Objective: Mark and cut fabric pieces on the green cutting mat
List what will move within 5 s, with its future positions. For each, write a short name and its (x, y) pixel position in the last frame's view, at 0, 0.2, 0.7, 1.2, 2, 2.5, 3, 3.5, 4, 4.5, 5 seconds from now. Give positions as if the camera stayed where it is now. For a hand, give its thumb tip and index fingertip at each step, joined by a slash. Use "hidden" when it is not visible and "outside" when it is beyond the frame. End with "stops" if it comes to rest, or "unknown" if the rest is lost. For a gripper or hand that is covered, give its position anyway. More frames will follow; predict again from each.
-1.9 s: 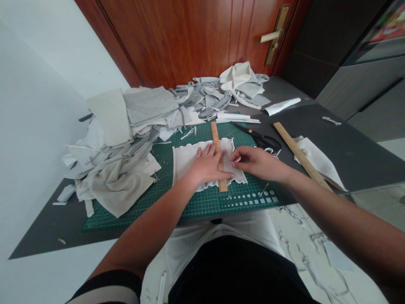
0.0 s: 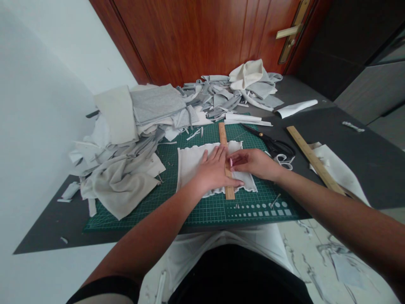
pink tailor's chalk: (231, 162) (231, 156) (230, 152) (228, 144) (228, 133) (231, 144) (231, 156) (230, 150) (228, 144) (227, 136) (227, 133)
right hand: (232, 171)/(226, 162) (232, 165)/(226, 156) (230, 160)/(225, 151) (227, 151)/(225, 142) (226, 140)/(223, 132) (230, 152)/(228, 142) (231, 164)/(227, 156) (230, 158)/(226, 150) (228, 151)/(226, 143) (226, 145)/(225, 137) (225, 142)/(224, 134)

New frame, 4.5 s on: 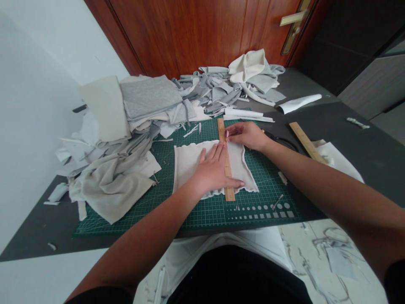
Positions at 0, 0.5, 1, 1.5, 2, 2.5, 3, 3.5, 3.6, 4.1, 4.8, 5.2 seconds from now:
short wooden ruler: (225, 158) (225, 158) (225, 158) (212, 158) (199, 156) stops
pink tailor's chalk: (227, 133) (226, 130) (242, 126) (246, 168) (283, 152) (382, 159) (351, 158) (283, 176) (280, 168) (243, 137) (246, 140) (246, 140)
curled white fabric strip: (285, 157) (285, 157) (285, 157) (285, 157) (285, 157) (285, 157) (285, 157) (285, 157) (285, 157) (285, 157) (285, 157) (276, 154)
right hand: (225, 143)/(224, 134) (225, 139)/(223, 131) (238, 128)/(246, 128) (243, 169)/(248, 170) (281, 149)/(283, 153) (380, 155)/(377, 164) (356, 161)/(354, 158) (285, 177)/(284, 175) (284, 169)/(283, 168) (244, 135)/(245, 137) (282, 152)/(284, 147) (276, 145)/(283, 150)

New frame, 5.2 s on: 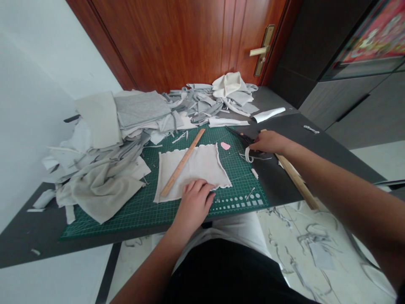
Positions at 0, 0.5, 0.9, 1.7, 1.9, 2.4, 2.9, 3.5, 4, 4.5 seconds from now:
black tailor's scissors: (246, 139) (257, 126) (254, 128) (269, 132) (288, 126) (277, 208) (266, 241) (253, 234) (253, 228) (250, 224)
curled white fabric strip: (249, 155) (258, 146) (264, 150) (258, 149) (254, 161) (259, 163) stops
left hand: (213, 194)/(215, 189) (212, 193)/(215, 189) (207, 193)/(217, 187) (249, 149)/(255, 154) (253, 159)/(254, 145) (214, 194)/(212, 193) (217, 184)/(217, 187) (217, 187)/(219, 187) (219, 185)/(221, 187) (220, 186)/(223, 186)
right hand: (249, 148)/(255, 152) (266, 145)/(266, 140) (267, 145)/(263, 136) (273, 151)/(273, 146) (283, 143)/(283, 144) (289, 233)/(286, 244) (273, 274)/(274, 282) (254, 260)/(261, 270) (252, 246)/(261, 257) (247, 241)/(257, 252)

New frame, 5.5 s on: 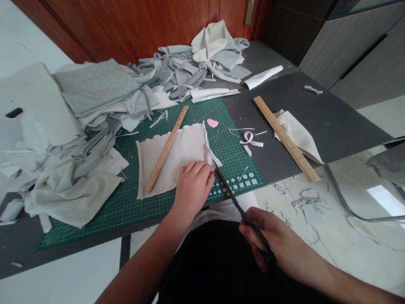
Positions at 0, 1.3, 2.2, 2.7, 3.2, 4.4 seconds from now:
black tailor's scissors: (237, 205) (247, 214) (254, 211) (247, 211) (244, 207) (247, 211)
right hand: (231, 226)/(244, 232) (247, 251)/(254, 246) (263, 246)/(261, 243) (255, 237)/(256, 240) (247, 228)/(253, 237) (253, 241)/(252, 242)

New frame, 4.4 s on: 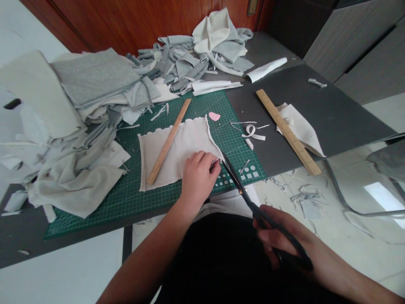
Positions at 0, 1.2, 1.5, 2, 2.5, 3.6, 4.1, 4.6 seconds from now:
black tailor's scissors: (249, 202) (247, 192) (264, 178) (275, 184) (253, 199) (246, 193) (245, 191) (242, 189)
left hand: (215, 162)/(216, 167) (213, 165)/(217, 163) (217, 165)/(220, 163) (220, 156)/(222, 155) (220, 163)/(224, 161) (218, 165)/(219, 163) (219, 165)/(222, 166) (220, 166)/(223, 167)
right hand: (254, 228)/(253, 231) (254, 212)/(253, 221) (272, 197)/(269, 206) (287, 211)/(281, 220) (258, 223)/(261, 230) (245, 215)/(253, 217) (248, 216)/(251, 215) (242, 210)/(249, 212)

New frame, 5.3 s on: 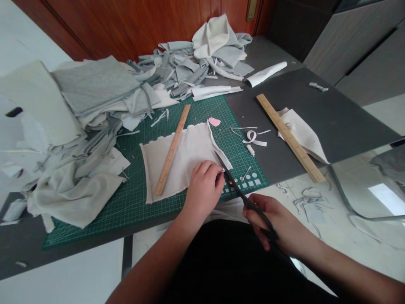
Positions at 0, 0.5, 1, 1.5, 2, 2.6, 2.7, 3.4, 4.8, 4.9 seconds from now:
black tailor's scissors: (239, 192) (236, 187) (234, 182) (230, 179) (227, 174) (222, 168) (221, 168) (216, 157) (209, 149) (209, 148)
white rectangular fabric piece: (183, 160) (182, 161) (182, 160) (181, 161) (181, 161) (181, 161) (181, 161) (180, 161) (176, 164) (176, 164)
right hand: (240, 215)/(245, 217) (242, 213)/(245, 213) (241, 208)/(244, 208) (236, 203)/(242, 204) (232, 197)/(238, 198) (227, 189)/(234, 192) (226, 187)/(232, 190) (219, 174)/(227, 179) (211, 164)/(217, 165) (211, 162)/(216, 164)

